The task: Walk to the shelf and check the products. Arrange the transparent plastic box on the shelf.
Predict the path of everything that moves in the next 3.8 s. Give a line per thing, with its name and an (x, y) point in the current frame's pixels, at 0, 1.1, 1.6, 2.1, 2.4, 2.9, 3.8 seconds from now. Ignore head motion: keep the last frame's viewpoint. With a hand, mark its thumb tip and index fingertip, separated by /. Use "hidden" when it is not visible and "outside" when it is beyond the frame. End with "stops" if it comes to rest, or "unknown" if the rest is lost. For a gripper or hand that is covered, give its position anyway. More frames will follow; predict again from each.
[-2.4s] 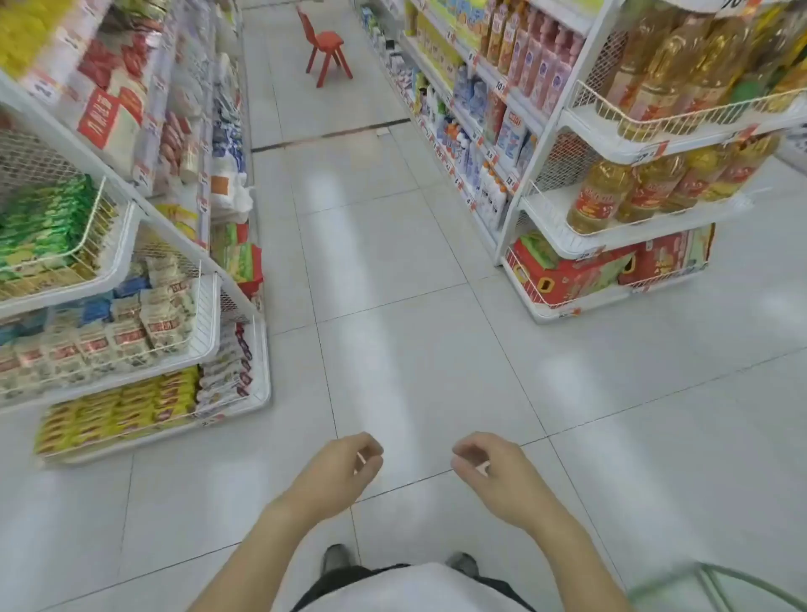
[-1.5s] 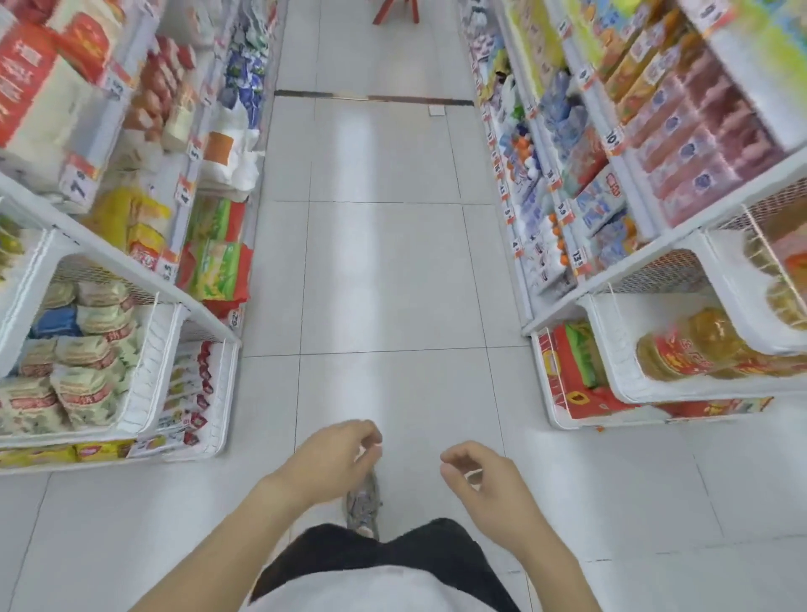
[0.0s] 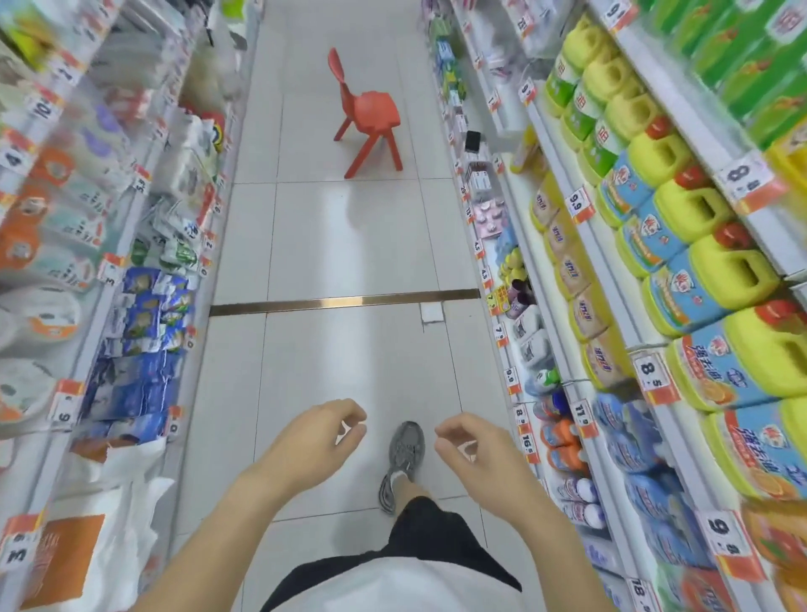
left hand: (362, 425)/(365, 421) (411, 22)/(411, 31) outside outside outside outside (482, 29)/(488, 25)
right hand: (440, 443)/(434, 439) (446, 30)/(444, 32) outside outside outside outside (471, 43)/(471, 41)

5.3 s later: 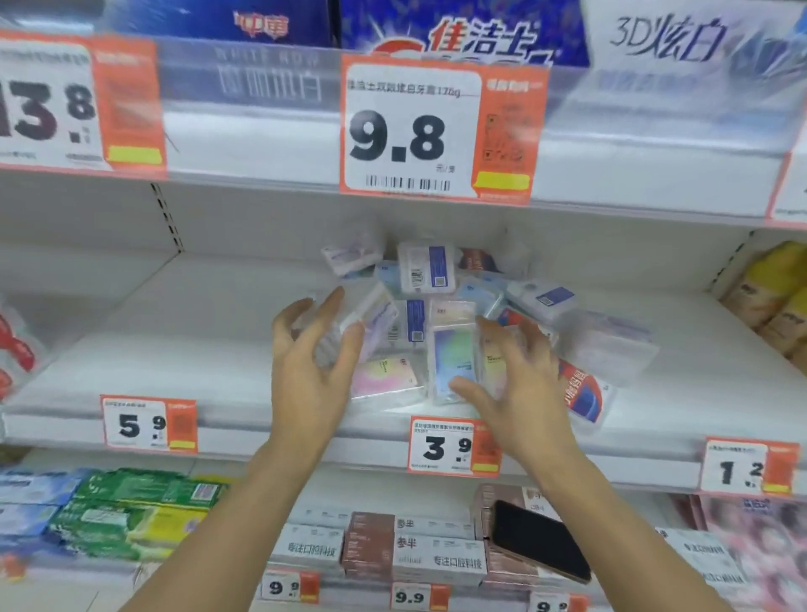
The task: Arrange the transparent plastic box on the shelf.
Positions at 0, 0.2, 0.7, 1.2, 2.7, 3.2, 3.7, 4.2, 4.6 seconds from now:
clear plastic box with pale purple label: (359, 318) (363, 307) (267, 324) (206, 362) hidden hidden hidden hidden hidden
red and blue floss pick box: hidden hidden (335, 338) (335, 338) (685, 321) (726, 395) (738, 405) stops
red and blue floss pick box: (580, 391) (580, 391) (580, 391) (580, 391) (580, 391) (581, 390) (567, 386) (599, 383) (652, 360)
left hand: (355, 326)/(345, 292) (338, 313)/(331, 281) (235, 311)/(250, 299) (189, 365)/(196, 331) (567, 368)/(561, 327) (593, 409)/(566, 393) (523, 382)/(542, 349) (563, 371)/(554, 345) (552, 326)/(547, 314)
right hand: (453, 377)/(482, 319) (470, 382)/(502, 329) (440, 378)/(455, 328) (416, 360)/(440, 321) (702, 318)/(739, 291) (773, 371)/(772, 361) (559, 407)/(586, 372) (598, 383)/(645, 336) (666, 349)/(698, 328)

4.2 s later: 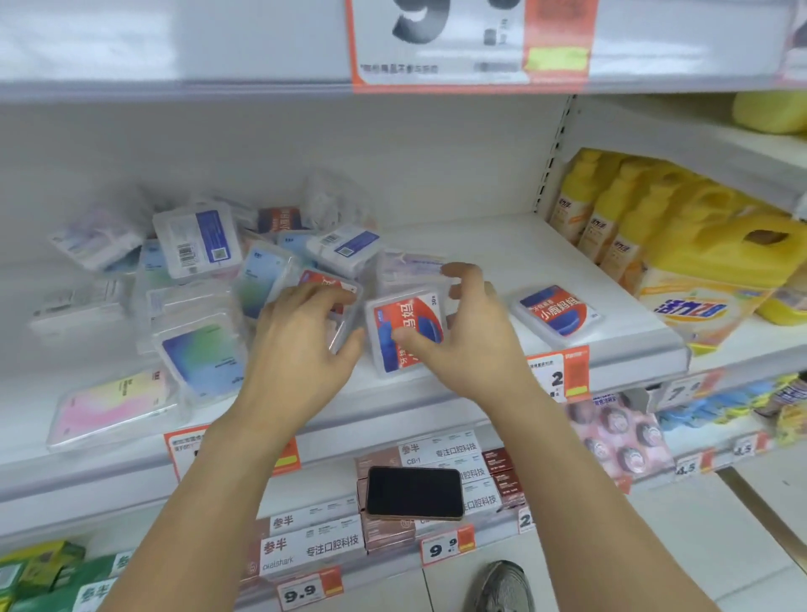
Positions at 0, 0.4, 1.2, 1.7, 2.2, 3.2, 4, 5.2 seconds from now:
clear plastic box with pale purple label: (410, 271) (410, 271) (447, 283) (65, 266) outside outside stops
red and blue floss pick box: (406, 332) (448, 294) (519, 298) (556, 300) stops
red and blue floss pick box: (328, 290) (334, 290) (302, 293) (302, 293) (302, 293) (302, 293) (363, 250) (599, 278)
red and blue floss pick box: (198, 238) (198, 238) (198, 238) (198, 238) (198, 238) (198, 238) (203, 237) (540, 327)
left hand: (357, 329)/(350, 301) (344, 280)/(344, 266) (484, 282)/(412, 238) outside outside (237, 349)/(219, 279) (206, 237)/(179, 166) (545, 355)/(538, 310)
right hand: (393, 334)/(440, 270) (449, 281)/(479, 251) (524, 258)/(528, 250) (10, 362)/(85, 238) outside (301, 299)/(367, 266) (371, 255)/(395, 243) (587, 291)/(625, 271)

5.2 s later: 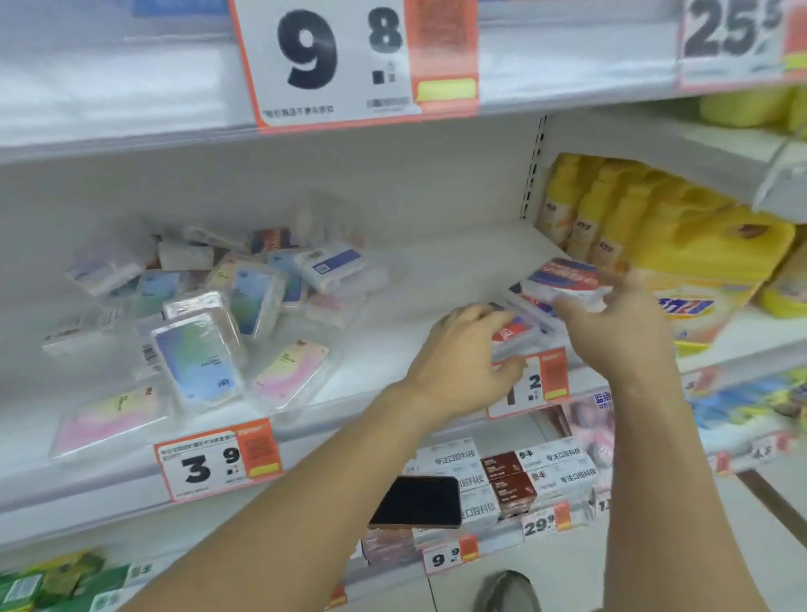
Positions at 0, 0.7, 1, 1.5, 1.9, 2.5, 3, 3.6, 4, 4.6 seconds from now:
red and blue floss pick box: (567, 280) (537, 271) stops
red and blue floss pick box: (511, 331) (484, 331) (471, 332) (471, 332) (471, 332) (471, 332) hidden hidden hidden hidden
red and blue floss pick box: (330, 265) (345, 262) (288, 257) (229, 303) (388, 295) (478, 315) stops
clear floss pick box with blue barcode label: hidden hidden (347, 273) (348, 257) (493, 245) (501, 262) (476, 267) (444, 274) stops
red and blue floss pick box: (153, 340) (153, 340) (153, 340) (153, 340) (153, 340) (153, 340) (151, 340) (148, 340) (178, 333) outside
clear box with blue-green label: (197, 358) (197, 358) (197, 358) (197, 358) (197, 358) (197, 358) (195, 367) (188, 378) (262, 345) (268, 370)
left hand: (519, 358)/(514, 314) (354, 305)/(344, 251) (290, 255)/(279, 257) (230, 310)/(217, 287) (388, 299)/(364, 276) (437, 321)/(425, 303) (188, 347)/(190, 313) (150, 363)/(129, 321) (160, 346)/(127, 296) outside
right hand: (558, 294)/(598, 272) (403, 298)/(412, 275) (357, 292)/(369, 251) (344, 280)/(353, 243) (465, 261)/(492, 222) (482, 275)/(509, 248) (405, 274)/(435, 236) (131, 407)/(137, 294) (214, 387)/(216, 312) (149, 318)/(150, 249)

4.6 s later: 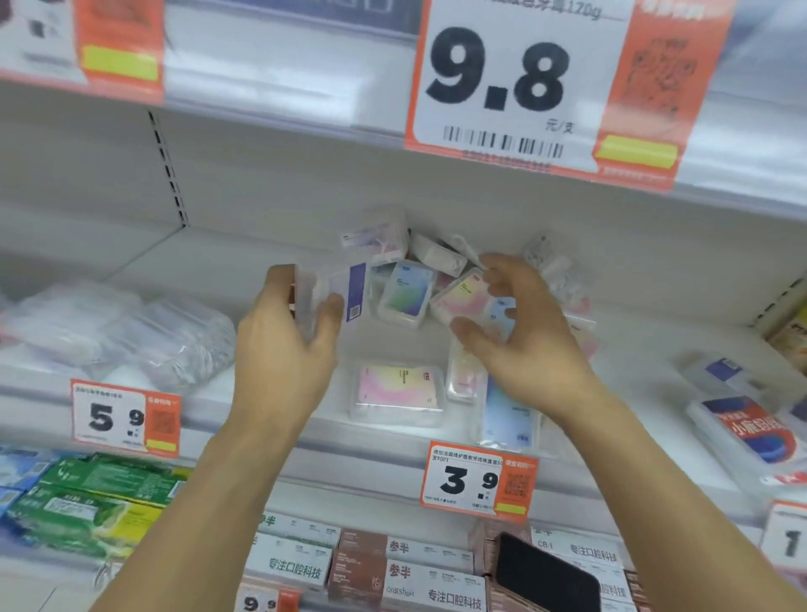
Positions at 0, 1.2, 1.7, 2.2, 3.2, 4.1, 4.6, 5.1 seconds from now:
red and blue floss pick box: (334, 293) (17, 296) (396, 322) (775, 359) outside outside hidden hidden
clear plastic box with pale purple label: (375, 236) (187, 261) (180, 278) stops
red and blue floss pick box: hidden (378, 254) (378, 254) (378, 254) (378, 254) (378, 254) (385, 255) (384, 209)
clear box with blue-green label: (509, 414) (509, 414) (509, 414) (509, 414) (463, 386) (459, 393) (492, 398) (492, 398)
clear box with pink-yellow label: hidden hidden hidden hidden (591, 409) hidden hidden (549, 410)
left hand: (334, 293)/(315, 285) (16, 272)/(35, 273) (385, 359)/(358, 289) (565, 428)/(540, 353) (501, 420)/(449, 325) (413, 352)/(376, 338) (375, 249)/(376, 215) (375, 193)/(356, 205)
right hand: (458, 321)/(479, 259) (188, 279)/(218, 273) (400, 309)/(408, 290) (781, 358)/outside (532, 425)/(570, 352) (438, 419)/(453, 345) (473, 378)/(478, 322) (517, 306)/(529, 278)

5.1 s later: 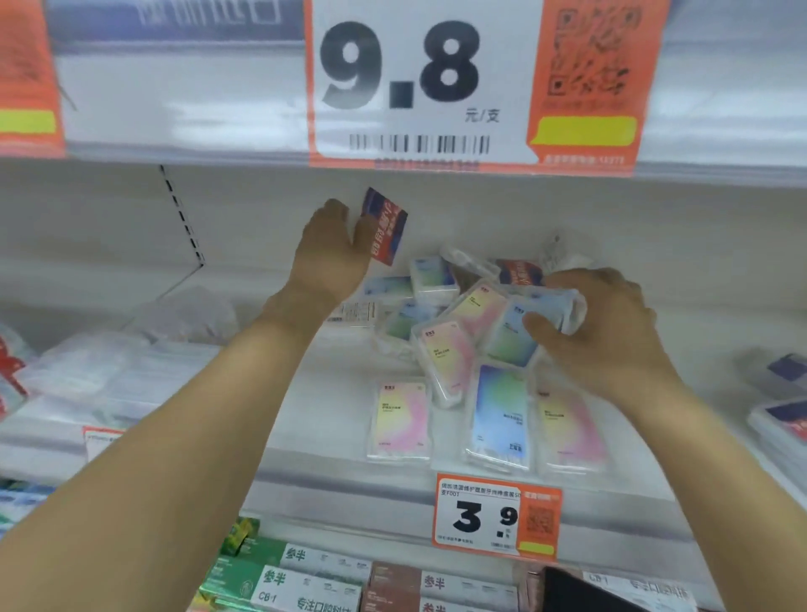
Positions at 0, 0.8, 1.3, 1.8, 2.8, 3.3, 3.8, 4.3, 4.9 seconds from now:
red and blue floss pick box: (382, 227) (400, 302) (421, 313) (439, 285) outside (800, 419) outside outside outside
red and blue floss pick box: (520, 273) (520, 273) (510, 272) (538, 198) outside (755, 331) (755, 331) (723, 319) (756, 348)
clear plastic box with white label: (570, 255) (550, 261) (556, 311) stops
left hand: (366, 213)/(350, 227) (387, 261)/(372, 287) (416, 266)/(389, 289) (435, 228)/(408, 260) outside/(803, 354) outside/(789, 359) outside (786, 344)/(754, 347) (796, 373)/(764, 365)
right hand: (527, 316)/(539, 283) (537, 305)/(521, 234) (493, 272)/(524, 264) (535, 196)/(537, 203) outside outside outside outside outside

